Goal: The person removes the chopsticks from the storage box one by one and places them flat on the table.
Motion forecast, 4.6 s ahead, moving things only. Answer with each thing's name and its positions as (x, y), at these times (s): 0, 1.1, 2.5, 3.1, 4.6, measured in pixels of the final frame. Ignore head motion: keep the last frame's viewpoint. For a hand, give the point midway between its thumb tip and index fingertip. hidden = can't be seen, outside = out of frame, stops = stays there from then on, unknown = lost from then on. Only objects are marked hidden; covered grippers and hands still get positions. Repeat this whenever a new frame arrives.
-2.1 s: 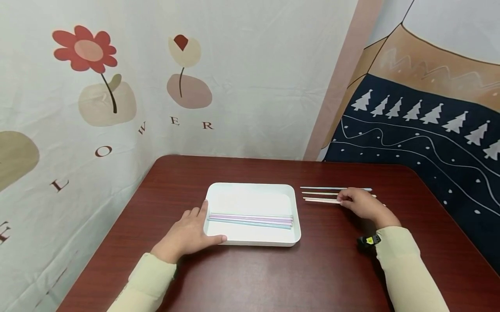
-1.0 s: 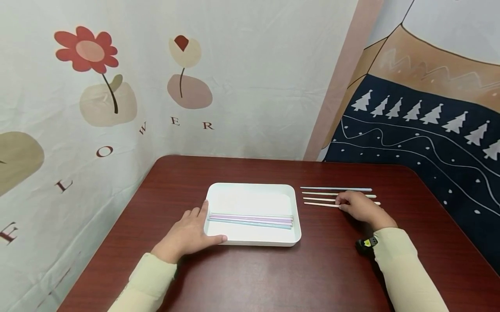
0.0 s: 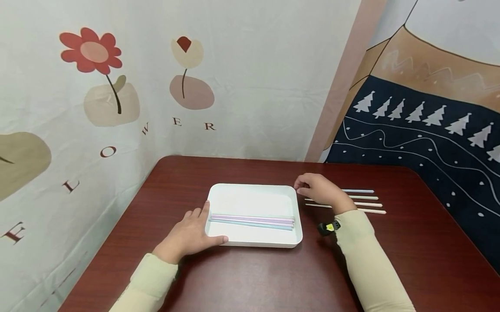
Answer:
light green chopstick: (253, 216) (253, 216) (253, 212) (252, 209) (280, 193)
right hand: (291, 191) (245, 210) (244, 214) (244, 210) (273, 193)

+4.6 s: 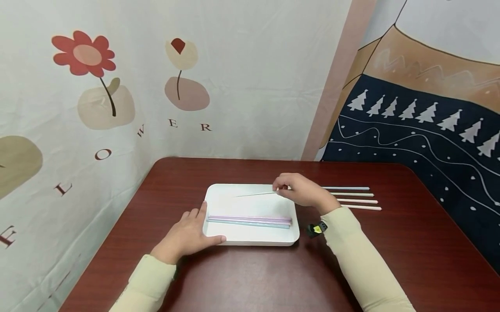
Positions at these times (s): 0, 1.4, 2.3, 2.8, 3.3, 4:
light green chopstick: (277, 192) (342, 209) stops
right hand: (269, 193) (332, 210) (332, 209) (307, 195) (271, 193) (243, 211)

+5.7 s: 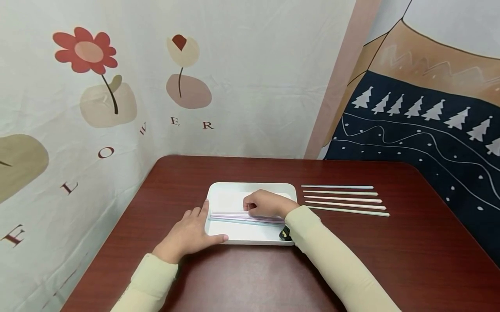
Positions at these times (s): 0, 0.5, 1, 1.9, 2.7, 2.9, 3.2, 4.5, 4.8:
pink chopstick: (252, 212) (251, 205) (254, 198) (297, 194) (348, 207) (351, 211) (351, 214) stops
right hand: (243, 213) (241, 206) (245, 199) (290, 196) (339, 209) (343, 212) (342, 214) (339, 218) (337, 214)

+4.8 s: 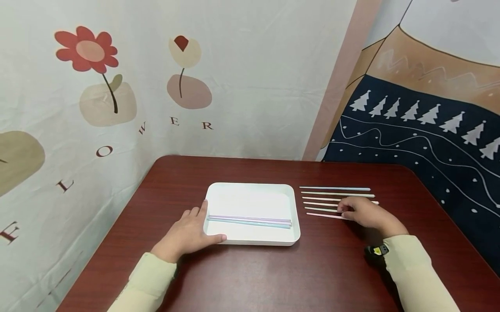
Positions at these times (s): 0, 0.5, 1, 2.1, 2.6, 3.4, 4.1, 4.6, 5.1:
purple chopstick: (250, 218) (250, 218) (250, 218) (250, 218) (250, 218) (250, 215) (248, 211) (249, 207) (260, 204)
right hand: (334, 215) (312, 202) (279, 198) (246, 207) (242, 217) (241, 216) (241, 212) (243, 208) (253, 203)

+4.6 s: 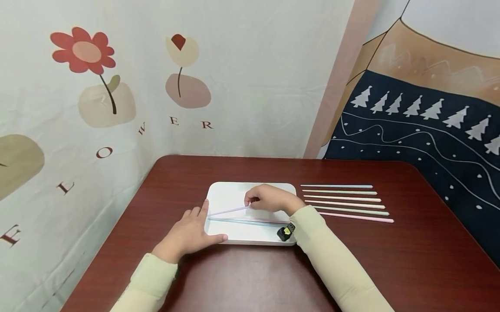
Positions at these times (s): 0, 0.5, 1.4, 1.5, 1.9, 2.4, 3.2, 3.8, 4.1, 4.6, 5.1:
purple chopstick: (249, 206) (260, 203) (315, 204) (320, 205) (338, 210) (351, 218) (354, 222) stops
right hand: (243, 207) (254, 202) (308, 204) (314, 206) (331, 211) (344, 219) (346, 223) (343, 223) (343, 222) (328, 209) (297, 200)

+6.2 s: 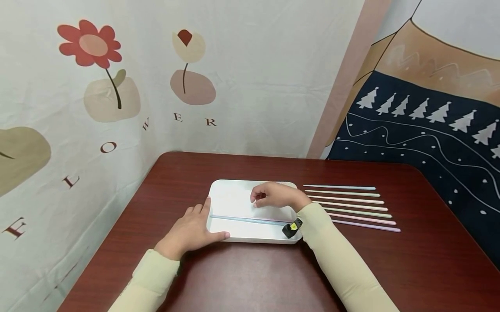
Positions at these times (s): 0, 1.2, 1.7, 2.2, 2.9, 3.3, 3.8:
pink chopstick: (253, 219) (253, 216) (253, 215) (253, 210) (258, 198) (274, 195) (304, 199)
right hand: (248, 206) (244, 217) (246, 215) (245, 210) (251, 199) (267, 196) (299, 200)

